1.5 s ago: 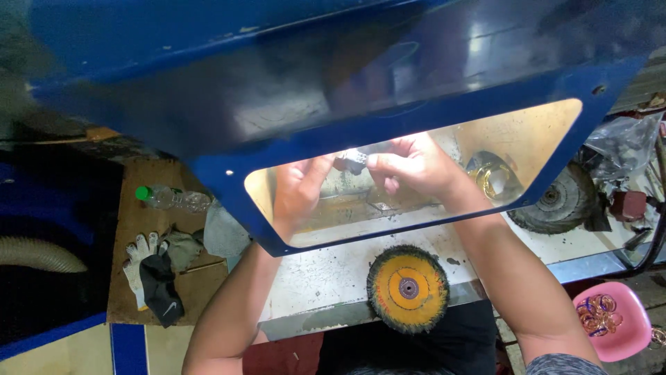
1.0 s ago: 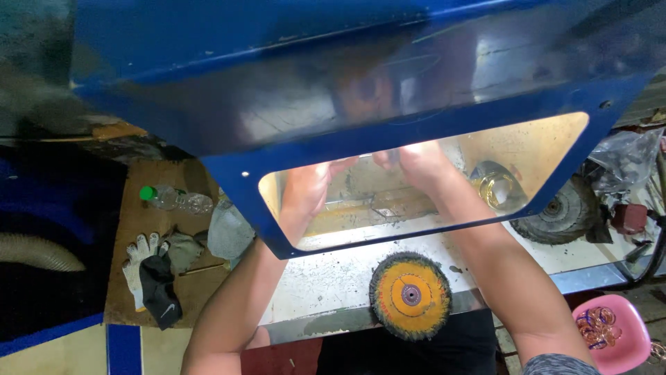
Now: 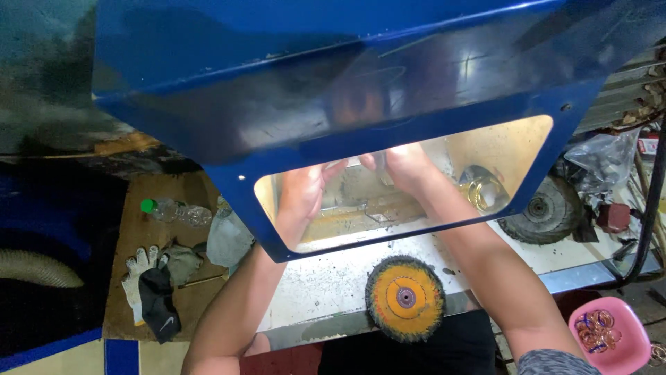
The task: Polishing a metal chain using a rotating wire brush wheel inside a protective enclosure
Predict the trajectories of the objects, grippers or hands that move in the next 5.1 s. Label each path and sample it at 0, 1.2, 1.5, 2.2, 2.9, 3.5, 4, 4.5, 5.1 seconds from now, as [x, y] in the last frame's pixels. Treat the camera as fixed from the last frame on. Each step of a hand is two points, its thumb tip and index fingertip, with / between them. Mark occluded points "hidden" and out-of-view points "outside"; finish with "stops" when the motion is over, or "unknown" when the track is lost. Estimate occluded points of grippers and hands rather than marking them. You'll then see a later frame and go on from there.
silver chain bracelet: [355, 160] [364, 191] [393, 221] [420, 301] [414, 296] [367, 195] [361, 183] [359, 187] [355, 187]
left hand: [328, 147]/[326, 130] [344, 174]/[357, 177] [372, 206]/[373, 215] [382, 285]/[372, 293] [378, 283]/[376, 293] [350, 167]/[360, 175] [319, 135]/[330, 130] [343, 148]/[335, 133] [333, 154]/[335, 159]
right hand: [362, 153]/[362, 172] [364, 197]/[368, 214] [389, 244]/[410, 237] [432, 307]/[448, 303] [424, 304]/[453, 297] [377, 205]/[372, 208] [342, 158]/[342, 160] [338, 166]/[336, 165] [341, 157]/[334, 144]

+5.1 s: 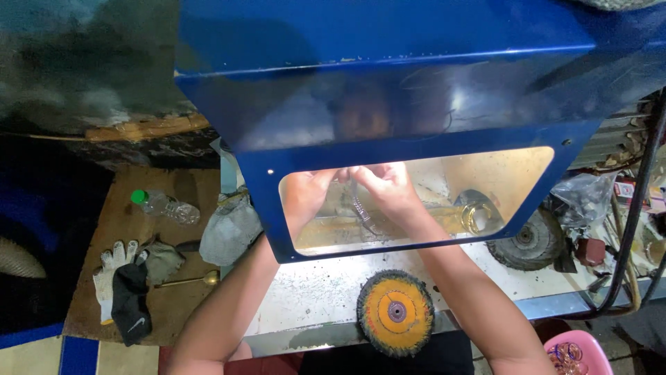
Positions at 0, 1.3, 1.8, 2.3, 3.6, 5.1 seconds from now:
silver chain bracelet: [356, 200] [349, 186] [350, 188] [351, 185] [347, 175] [349, 171]
left hand: [338, 166]/[339, 171] [338, 158]/[341, 172] [335, 160]/[340, 177] [340, 159]/[345, 173] [336, 156]/[340, 157] [338, 158]/[344, 157]

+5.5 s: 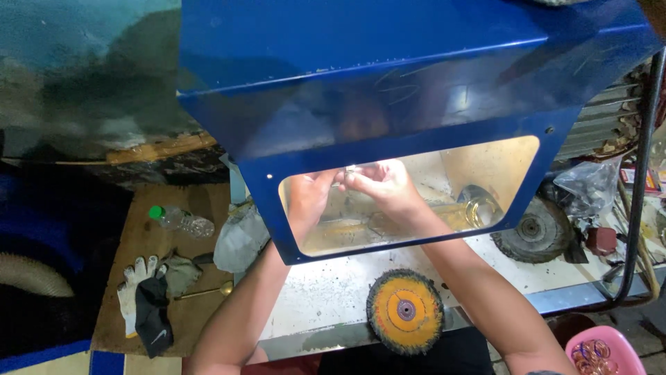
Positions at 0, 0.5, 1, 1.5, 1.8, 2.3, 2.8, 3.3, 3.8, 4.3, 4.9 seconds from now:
silver chain bracelet: [349, 172] [350, 172] [342, 175] [361, 177] [369, 176] [371, 188] [361, 182] [357, 183] [351, 183] [352, 189] [354, 189]
left hand: [335, 164]/[340, 164] [338, 162]/[339, 167] [330, 161]/[340, 169] [353, 180]/[354, 166] [367, 196]/[361, 173] [365, 199]/[372, 188] [351, 188]/[355, 182] [357, 177]/[357, 166] [350, 177]/[343, 156] [338, 176]/[333, 161] [347, 177]/[346, 164]
right hand: [340, 178]/[338, 172] [344, 174]/[341, 167] [346, 168]/[344, 161] [361, 164]/[367, 175] [373, 177]/[385, 194] [379, 196]/[383, 203] [376, 180]/[375, 185] [359, 191]/[353, 186] [356, 189]/[347, 180] [376, 189]/[369, 182] [352, 180]/[346, 172]

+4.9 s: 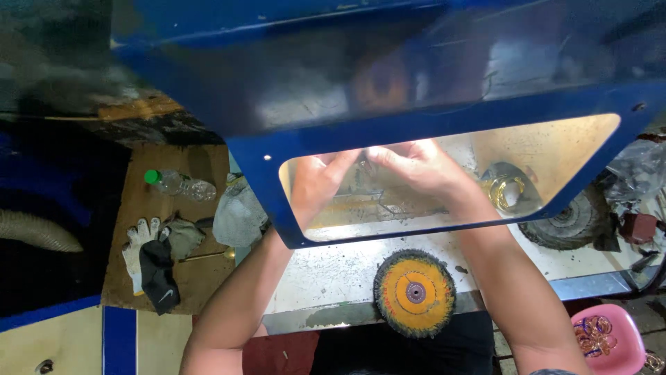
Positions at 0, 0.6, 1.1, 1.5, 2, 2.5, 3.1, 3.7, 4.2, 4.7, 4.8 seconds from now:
silver chain bracelet: [366, 165] [373, 158] [373, 154] [370, 151] [366, 153] [374, 160] [362, 155] [381, 160] [364, 155] [360, 153] [366, 157]
left hand: [359, 151]/[359, 135] [356, 145]/[353, 127] [361, 142]/[351, 123] [359, 137]/[347, 119] [355, 138]/[342, 119] [357, 130]/[344, 112] [358, 128]/[354, 113] [356, 141]/[354, 132] [347, 144]/[349, 149] [353, 136]/[357, 143] [354, 137]/[355, 144]
right hand: [366, 154]/[358, 143] [378, 148]/[373, 152] [375, 138]/[368, 142] [372, 135]/[363, 137] [372, 129]/[362, 130] [376, 124]/[362, 126] [376, 128]/[364, 140] [372, 141]/[368, 142] [362, 136]/[359, 151] [364, 137]/[357, 152] [367, 137]/[362, 147]

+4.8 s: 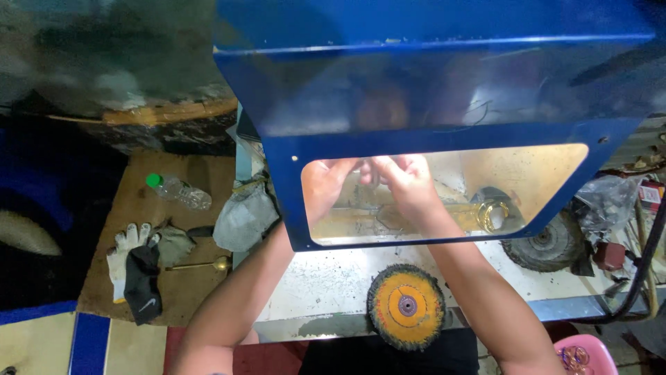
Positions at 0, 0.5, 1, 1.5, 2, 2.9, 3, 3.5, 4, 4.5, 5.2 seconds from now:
silver chain bracelet: [368, 172] [368, 175] [401, 211] [389, 250] [407, 228] [399, 227] [399, 226] [405, 203] [363, 174] [372, 177] [367, 172]
left hand: [359, 154]/[359, 161] [353, 157]/[352, 162] [364, 159]/[370, 179] [374, 251]/[376, 254] [371, 257]/[363, 253] [375, 234]/[368, 228] [374, 231]/[369, 226] [382, 186]/[381, 189] [351, 151]/[358, 156] [358, 158]/[357, 157] [360, 155]/[362, 169]
right hand: [371, 154]/[367, 163] [374, 158]/[365, 155] [403, 213]/[402, 221] [403, 249]/[411, 257] [401, 173]/[405, 168] [363, 157]/[371, 139] [364, 160]/[371, 143] [391, 158]/[402, 140] [367, 183]/[360, 180] [368, 160]/[364, 156] [371, 156]/[366, 152]

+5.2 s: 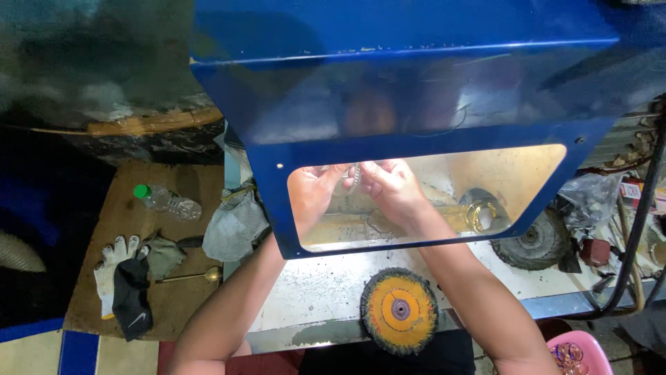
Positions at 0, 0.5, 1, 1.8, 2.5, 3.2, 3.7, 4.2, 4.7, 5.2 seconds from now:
left hand: [347, 161]/[349, 174] [348, 158]/[344, 169] [346, 157]/[342, 162] [347, 163]/[346, 150] [348, 167]/[345, 162] [346, 164]/[343, 160] [348, 158]/[350, 163] [351, 158]/[354, 150] [354, 158]/[354, 148] [348, 153]/[350, 145]
right hand: [358, 161]/[353, 157] [362, 161]/[355, 154] [358, 159]/[351, 153] [358, 162]/[352, 177] [358, 161]/[352, 170] [358, 161]/[355, 158] [357, 161]/[352, 167] [352, 159]/[350, 161] [355, 160]/[350, 158] [353, 158]/[351, 170]

